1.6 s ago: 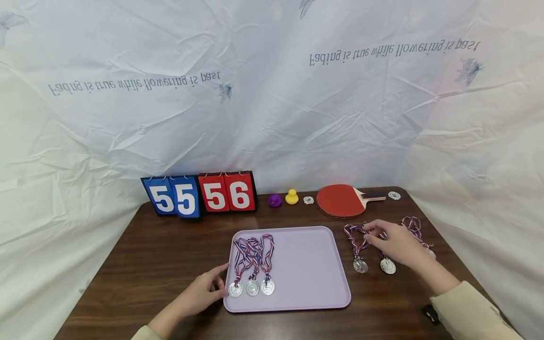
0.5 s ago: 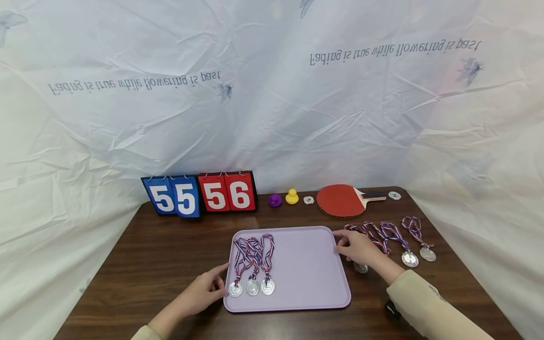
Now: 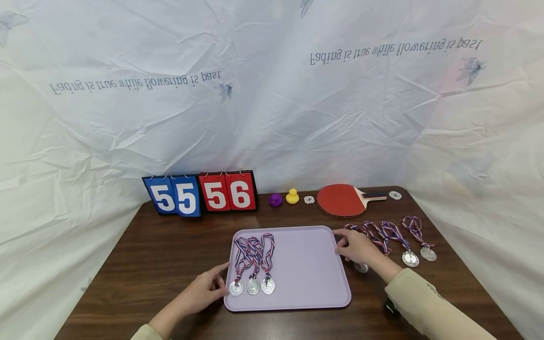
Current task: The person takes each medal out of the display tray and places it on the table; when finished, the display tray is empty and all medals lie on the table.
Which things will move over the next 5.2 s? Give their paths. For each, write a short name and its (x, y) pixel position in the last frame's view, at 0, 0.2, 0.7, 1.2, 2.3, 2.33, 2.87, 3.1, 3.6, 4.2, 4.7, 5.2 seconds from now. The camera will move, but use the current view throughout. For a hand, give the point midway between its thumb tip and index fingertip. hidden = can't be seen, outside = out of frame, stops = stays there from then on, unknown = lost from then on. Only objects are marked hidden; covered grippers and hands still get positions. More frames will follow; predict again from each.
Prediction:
silver medal with striped ribbon: (236, 288) (236, 288) (236, 288) (237, 288) (235, 287) (234, 287) (218, 268) (211, 257) (203, 242) (202, 266) (199, 275) (197, 277)
left hand: (230, 280) (229, 279) (233, 287) (236, 291) (231, 289) (231, 288) (217, 264) (210, 253) (200, 242) (200, 264) (198, 274) (193, 273)

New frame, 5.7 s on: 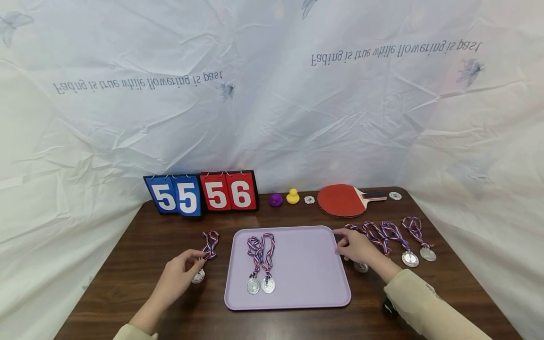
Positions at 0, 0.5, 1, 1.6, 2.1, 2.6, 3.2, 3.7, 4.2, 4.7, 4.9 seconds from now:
silver medal with striped ribbon: (253, 285) (253, 285) (253, 285) (254, 286) (253, 286) (250, 286) (249, 283) (244, 273) (230, 259) (204, 248) (196, 246)
left hand: (204, 261) (236, 281) (248, 285) (250, 291) (251, 291) (247, 290) (248, 284) (244, 273) (231, 259) (205, 247) (196, 244)

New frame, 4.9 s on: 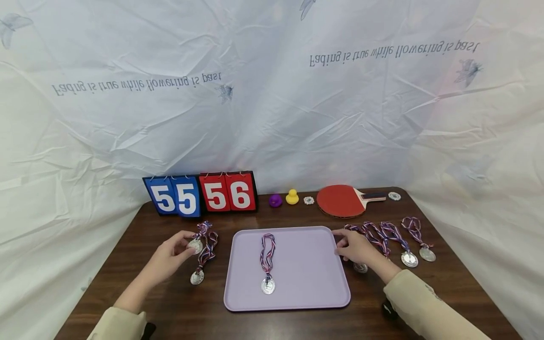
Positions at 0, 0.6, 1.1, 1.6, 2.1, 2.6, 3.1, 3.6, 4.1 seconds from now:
silver medal with striped ribbon: (195, 246) (179, 248) (176, 262) (174, 271) stops
left hand: (195, 245) (179, 246) (176, 260) (172, 271) (175, 263) (221, 265) (259, 285) (267, 287) (267, 289)

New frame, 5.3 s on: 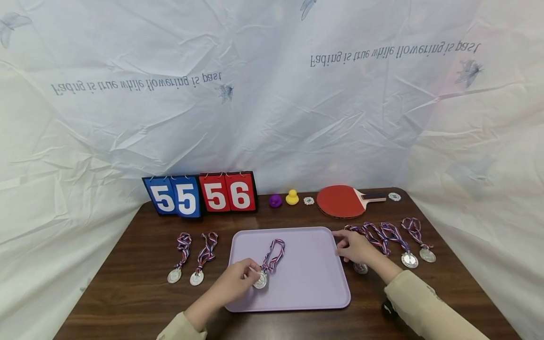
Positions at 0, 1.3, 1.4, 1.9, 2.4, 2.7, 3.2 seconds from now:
silver medal with striped ribbon: (260, 280) (205, 243) (195, 240) (159, 236) (148, 234) (144, 251) hidden
left hand: (260, 278) (202, 241) (191, 237) (155, 233) (143, 233) (140, 250) unknown

